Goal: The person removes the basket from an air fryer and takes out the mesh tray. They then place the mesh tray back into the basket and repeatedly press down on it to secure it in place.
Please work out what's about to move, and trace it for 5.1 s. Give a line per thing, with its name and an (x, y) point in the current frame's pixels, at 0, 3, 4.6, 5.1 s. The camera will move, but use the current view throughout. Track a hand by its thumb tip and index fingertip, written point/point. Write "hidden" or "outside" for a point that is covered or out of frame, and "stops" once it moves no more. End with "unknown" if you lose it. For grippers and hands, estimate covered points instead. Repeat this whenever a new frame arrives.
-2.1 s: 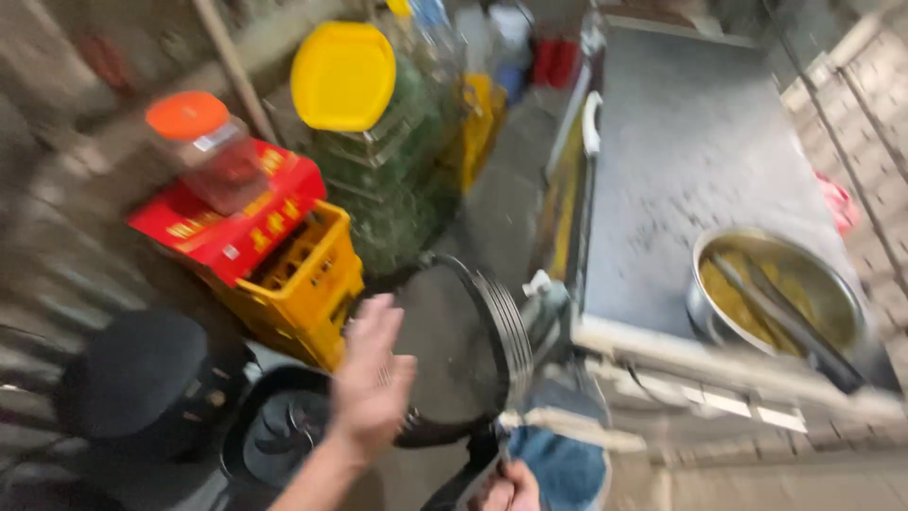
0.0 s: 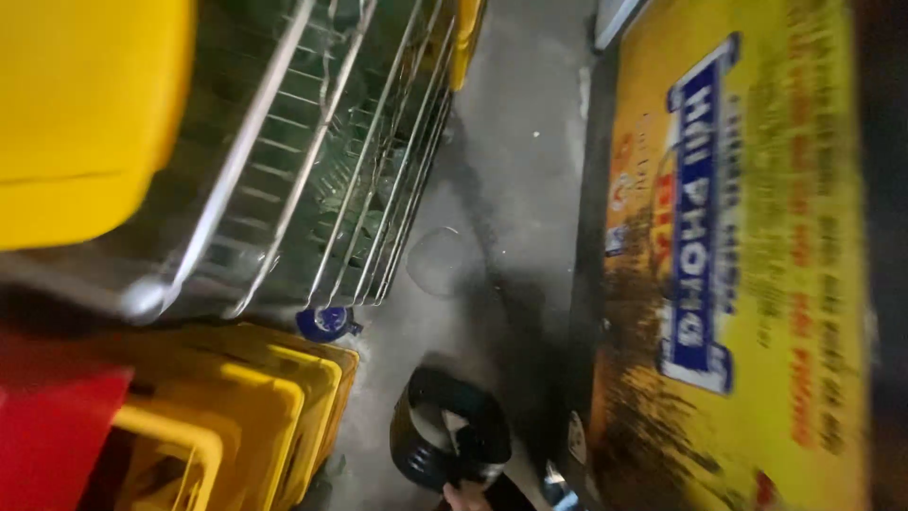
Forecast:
wire mesh tray: (444, 261) (450, 234) hidden hidden

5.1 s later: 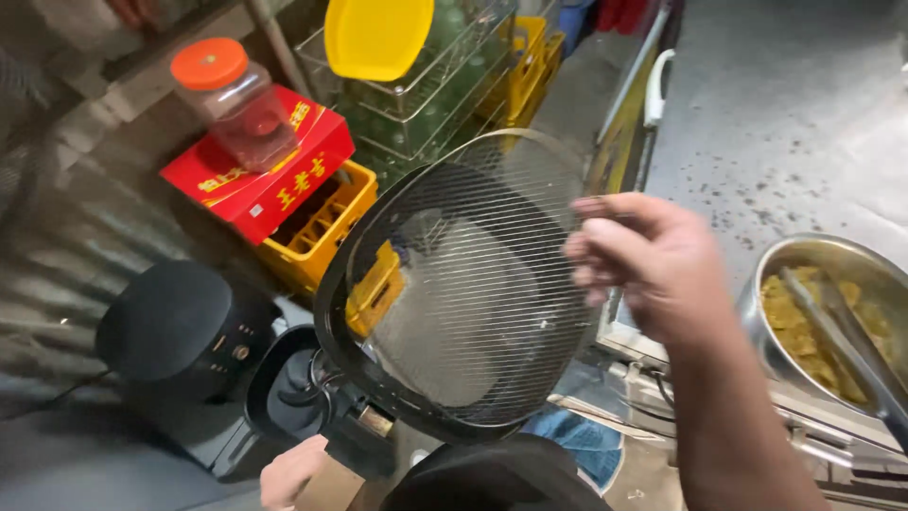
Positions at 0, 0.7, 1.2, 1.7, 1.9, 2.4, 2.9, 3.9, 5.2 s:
black air fryer basket with handle: (451, 305) (462, 277) (449, 259) (459, 245) (430, 224) (422, 193) (478, 199) (490, 379) (407, 315)
wire mesh tray: (480, 277) (465, 285) (453, 270) hidden hidden hidden (444, 167) hidden (401, 319)
left hand: (319, 472)/(332, 491) (374, 429)/(366, 419) (353, 424)/(366, 423) (342, 363)/(325, 384) (313, 358)/(302, 374) (294, 305)/(269, 327) (339, 334)/(316, 348) (354, 405)/(323, 407) (233, 340)/(226, 339)
right hand: (595, 228)/(587, 212) (565, 210)/(570, 157) (531, 216)/(535, 204) (501, 224)/(468, 249) (489, 237)/(439, 255) (481, 216)/(451, 219) (463, 187)/(430, 168) (456, 373)/(416, 361) (493, 247)/(496, 260)

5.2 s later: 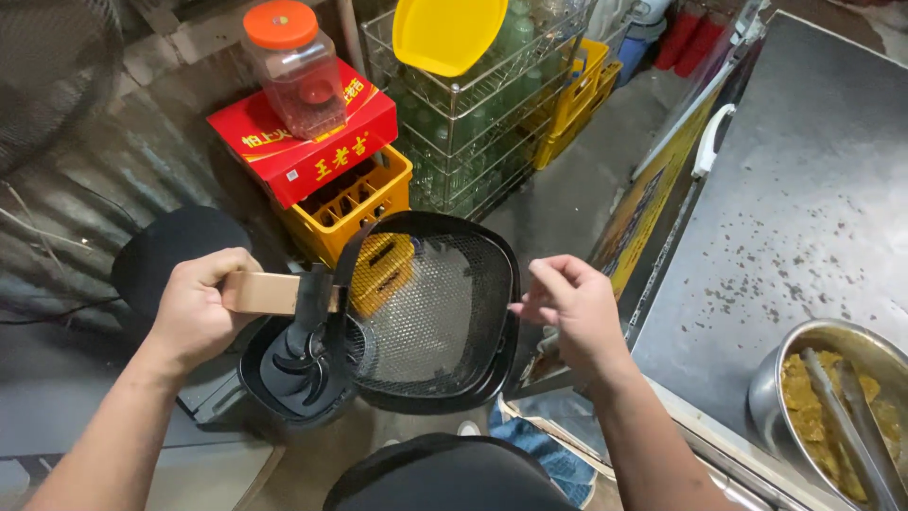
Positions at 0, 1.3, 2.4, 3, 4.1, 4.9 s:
black air fryer basket with handle: (430, 312) (422, 277) (450, 257) (430, 296) (462, 343) (404, 409)
wire mesh tray: (423, 315) (414, 288) (449, 272) (441, 321) (428, 371) (428, 371)
left hand: (259, 301)/(252, 299) (276, 311)/(251, 322) (440, 293)/(434, 299) (457, 267)/(460, 268) (458, 429)/(459, 435) (368, 471)/(371, 465)
right hand: (532, 266)/(532, 278) (522, 330)/(519, 335) (493, 383)/(499, 332) (487, 418)/(489, 366) (458, 395)/(472, 391) (455, 365)/(463, 367)

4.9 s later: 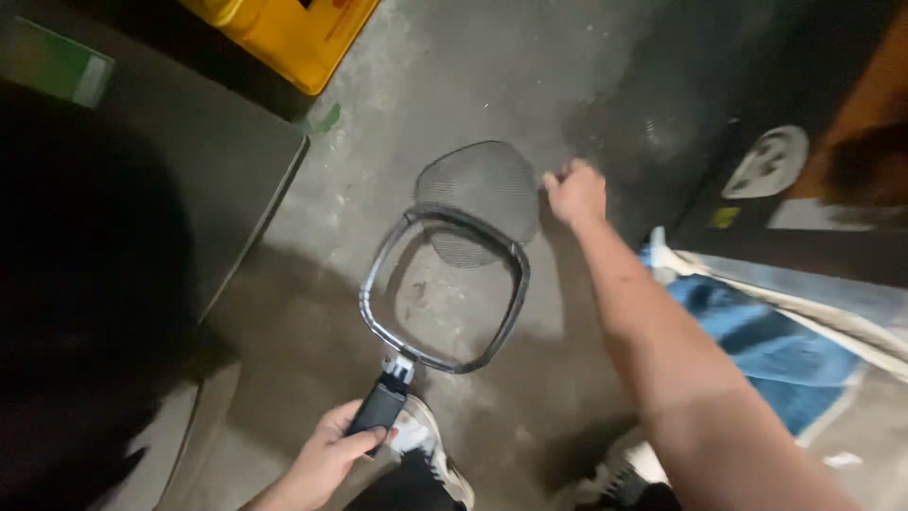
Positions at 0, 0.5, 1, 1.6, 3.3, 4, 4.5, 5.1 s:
black air fryer basket with handle: (444, 288) (444, 197) (385, 193) (380, 244) (475, 152) (484, 159) (476, 157) (466, 152)
wire mesh tray: (477, 202) (477, 202) (482, 213) (479, 220) hidden (449, 285) (463, 176) (439, 189)
left hand: (383, 434)/(391, 414) (339, 362)/(361, 345) (354, 363)/(332, 351) (365, 390)/(358, 376) (425, 334)/(395, 340) (439, 326)/(405, 337) (433, 324)/(400, 334) (420, 339)/(387, 350)
right hand: (547, 177)/(564, 178) (522, 167)/(537, 170) (509, 172)/(530, 158) (517, 162)/(534, 168) (751, 311)/(805, 255) (399, 281)/(412, 295) (381, 279)/(406, 238) (497, 249)/(484, 231)

